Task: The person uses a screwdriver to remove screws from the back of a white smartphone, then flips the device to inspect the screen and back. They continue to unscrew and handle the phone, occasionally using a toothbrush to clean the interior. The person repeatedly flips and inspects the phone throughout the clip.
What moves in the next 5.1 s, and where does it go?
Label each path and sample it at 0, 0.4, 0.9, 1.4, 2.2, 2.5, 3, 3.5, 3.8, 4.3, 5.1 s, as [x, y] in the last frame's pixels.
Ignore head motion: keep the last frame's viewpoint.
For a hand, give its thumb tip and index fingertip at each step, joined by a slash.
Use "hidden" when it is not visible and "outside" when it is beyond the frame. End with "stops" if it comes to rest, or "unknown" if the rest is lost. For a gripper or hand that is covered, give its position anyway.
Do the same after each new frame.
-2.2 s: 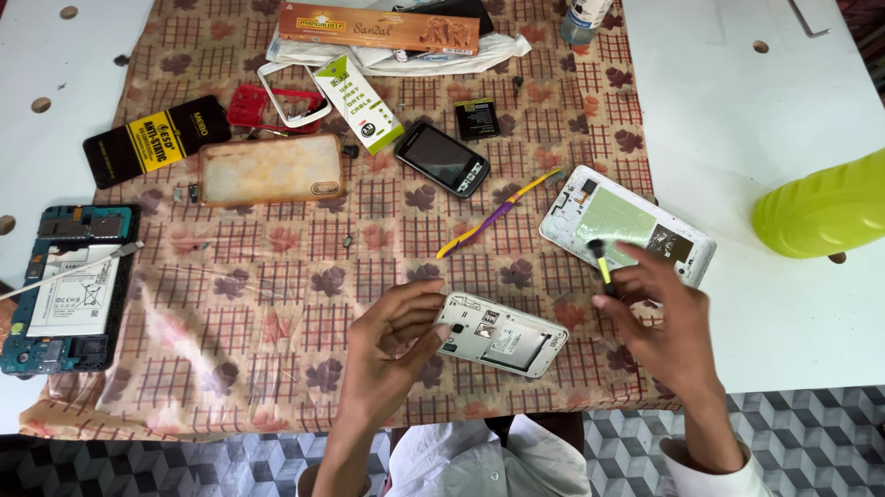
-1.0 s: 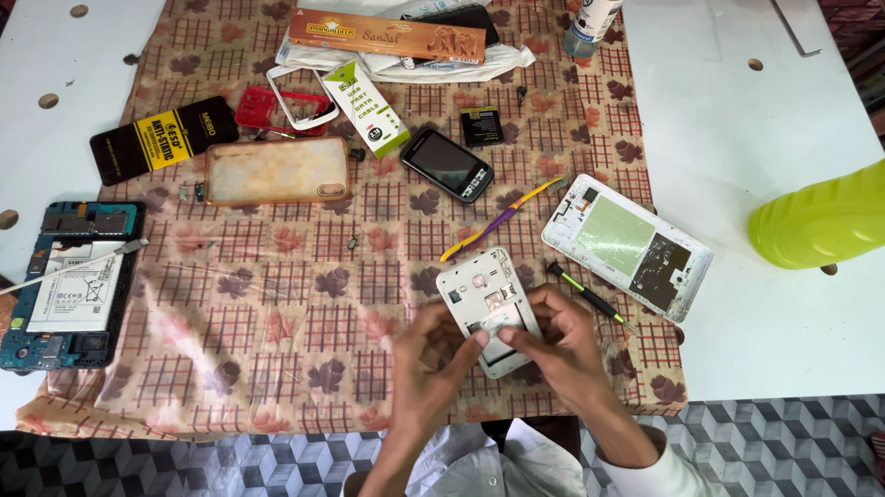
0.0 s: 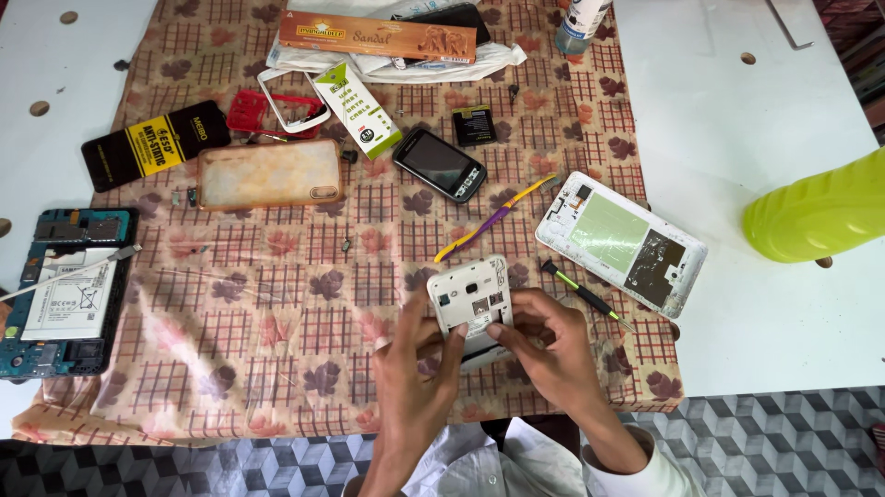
white smartphone without back cover: [473, 312] [465, 320] [466, 316] [472, 298] [478, 283] [483, 294] [494, 308] [497, 308] [493, 312] [482, 289] [496, 303]
left hand: [457, 334]/[428, 289] [429, 316]/[418, 287] [426, 318]/[413, 287] [463, 336]/[453, 338] [469, 315]/[452, 310] [467, 312]/[412, 263] [466, 314]/[435, 284] [466, 311]/[436, 282] [465, 323]/[447, 302] [452, 329]/[431, 322] [467, 326]/[449, 314]
right hand: [490, 331]/[492, 308] [486, 334]/[485, 312] [495, 325]/[497, 304] [487, 334]/[495, 298] [493, 313]/[514, 287] [518, 304]/[519, 277] [508, 312]/[510, 280] [509, 309]/[523, 281] [514, 317]/[522, 297] [516, 312]/[535, 284] [504, 309]/[510, 295]

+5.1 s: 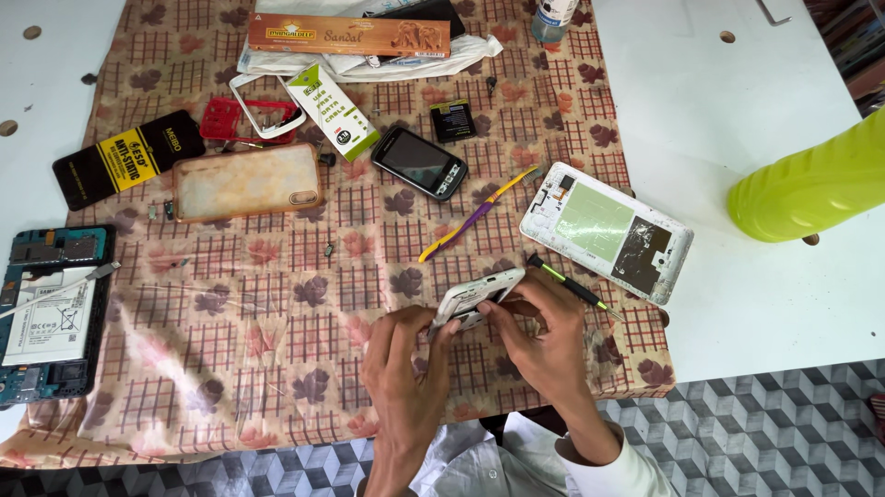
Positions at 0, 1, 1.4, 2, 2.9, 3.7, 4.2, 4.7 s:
white smartphone without back cover: [477, 300] [470, 310] [459, 314] [486, 316] [471, 334] [457, 305] [479, 321] [478, 319]
left hand: [449, 324]/[430, 314] [441, 325]/[423, 314] [432, 330]/[415, 316] [448, 324]/[438, 308] [435, 334]/[431, 314] [421, 328]/[428, 293] [440, 323]/[458, 306] [441, 320]/[461, 307]
right hand: [487, 305]/[491, 290] [483, 310]/[498, 297] [477, 316]/[496, 283] [473, 316]/[500, 293] [460, 371]/[487, 358] [494, 331]/[518, 268] [510, 300]/[509, 282] [514, 295]/[502, 285]

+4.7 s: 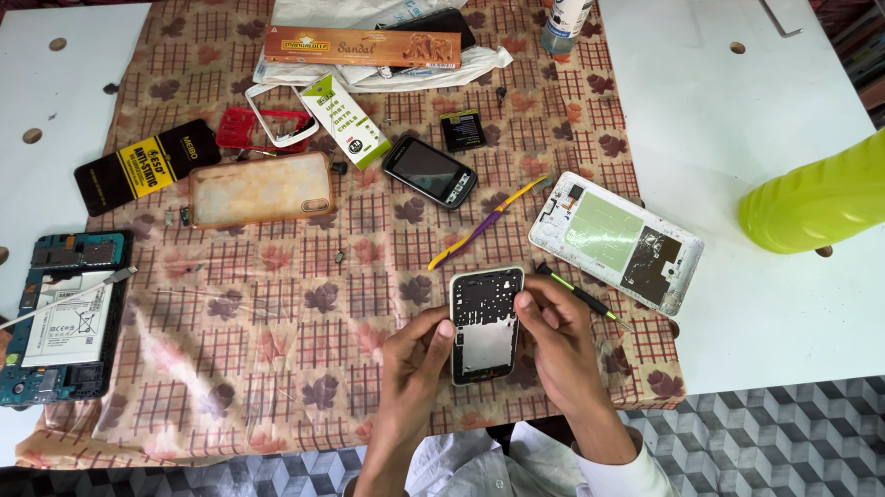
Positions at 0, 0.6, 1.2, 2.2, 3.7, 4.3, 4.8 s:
white smartphone without back cover: [485, 324] [474, 319] [478, 322] [481, 322] [509, 306] [502, 300] [511, 302]
left hand: [448, 325]/[469, 312] [435, 318]/[452, 304] [439, 320]/[458, 310] [427, 296]/[451, 304] [487, 331]/[474, 290] [480, 318]/[468, 289] [481, 315]/[469, 291]
right hand: [521, 300]/[509, 291] [505, 322]/[498, 295] [512, 321]/[504, 312] [517, 306]/[499, 297] [515, 311]/[519, 286] [508, 319]/[524, 282] [518, 314]/[538, 281]

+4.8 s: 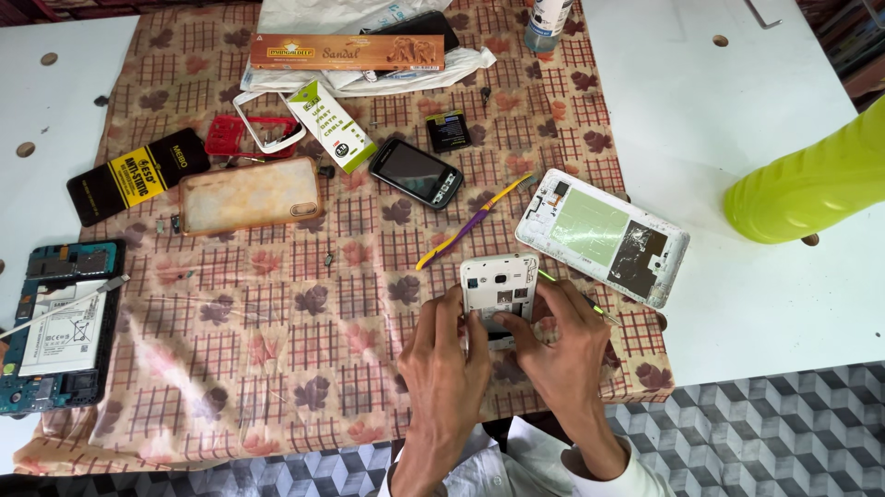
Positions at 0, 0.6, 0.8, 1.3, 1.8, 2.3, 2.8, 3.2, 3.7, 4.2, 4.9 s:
white smartphone without back cover: [499, 302] [496, 298] [497, 298] [486, 299] [482, 301] [495, 285] [483, 291] [469, 286] [471, 293] [470, 295] [522, 323]
left hand: [469, 316]/[458, 292] [470, 317]/[455, 289] [468, 317]/[454, 289] [461, 318]/[446, 284] [458, 313]/[443, 282] [481, 333]/[473, 308] [481, 328]/[465, 321] [470, 318]/[472, 312] [455, 321]/[470, 321] [449, 321]/[461, 333] [467, 341]/[439, 294]
right hand: [507, 315]/[525, 281] [517, 316]/[522, 285] [516, 315]/[526, 278] [517, 341]/[515, 303] [518, 349]/[515, 313] [519, 339]/[518, 303] [507, 340]/[517, 299] [504, 352]/[515, 301] [515, 366]/[518, 310] [512, 375]/[518, 318] [525, 354]/[545, 325]

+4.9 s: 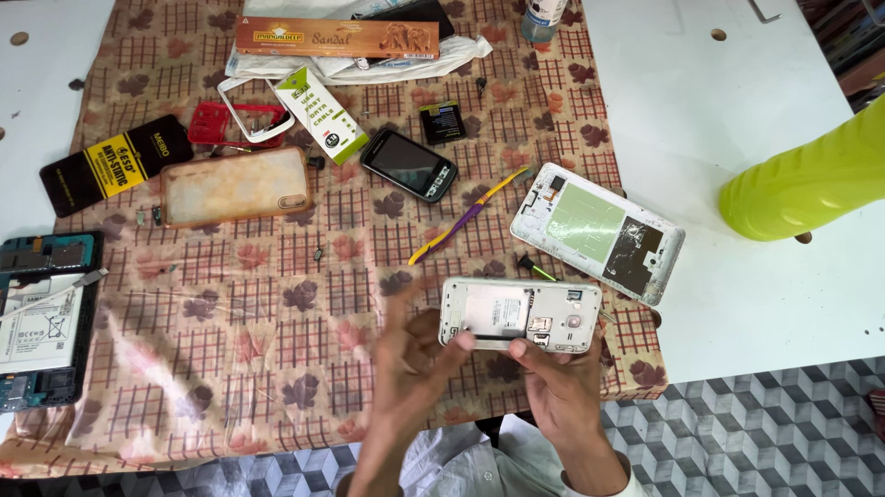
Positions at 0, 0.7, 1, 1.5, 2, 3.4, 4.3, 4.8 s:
white smartphone without back cover: [520, 316] [489, 347] [504, 338] [501, 332] [499, 323] [493, 306] [496, 306] [489, 301]
left hand: [465, 334]/[437, 286] [478, 324]/[474, 309] [485, 327]/[472, 308] [482, 316]/[464, 306] [481, 306]/[461, 296] [470, 333]/[462, 316] stops
right hand: [522, 348]/[542, 319] [500, 339]/[501, 313] [512, 331]/[520, 311] [510, 325]/[520, 298] [508, 325]/[522, 282] [518, 350]/[520, 302] [523, 348]/[528, 313] [520, 341]/[525, 307]

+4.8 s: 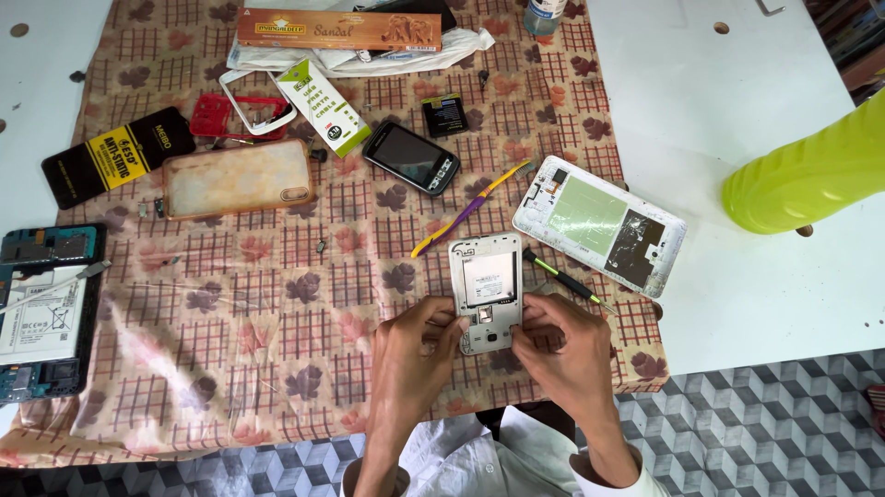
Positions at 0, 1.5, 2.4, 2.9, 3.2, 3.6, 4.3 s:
white smartphone without back cover: [487, 293] [469, 292] [440, 300] [464, 318] [467, 324] stops
left hand: [465, 321]/[456, 309] [499, 342]/[422, 264] [461, 336]/[436, 280] [418, 291]/[451, 281] [425, 289]/[447, 291] [430, 282]/[465, 306] [433, 286]/[478, 312]
right hand: [519, 333]/[523, 298] [509, 340]/[520, 312] [475, 369]/[478, 319] [489, 322]/[491, 295] [484, 313]/[462, 291] [480, 308]/[464, 288] [500, 285]/[493, 253]

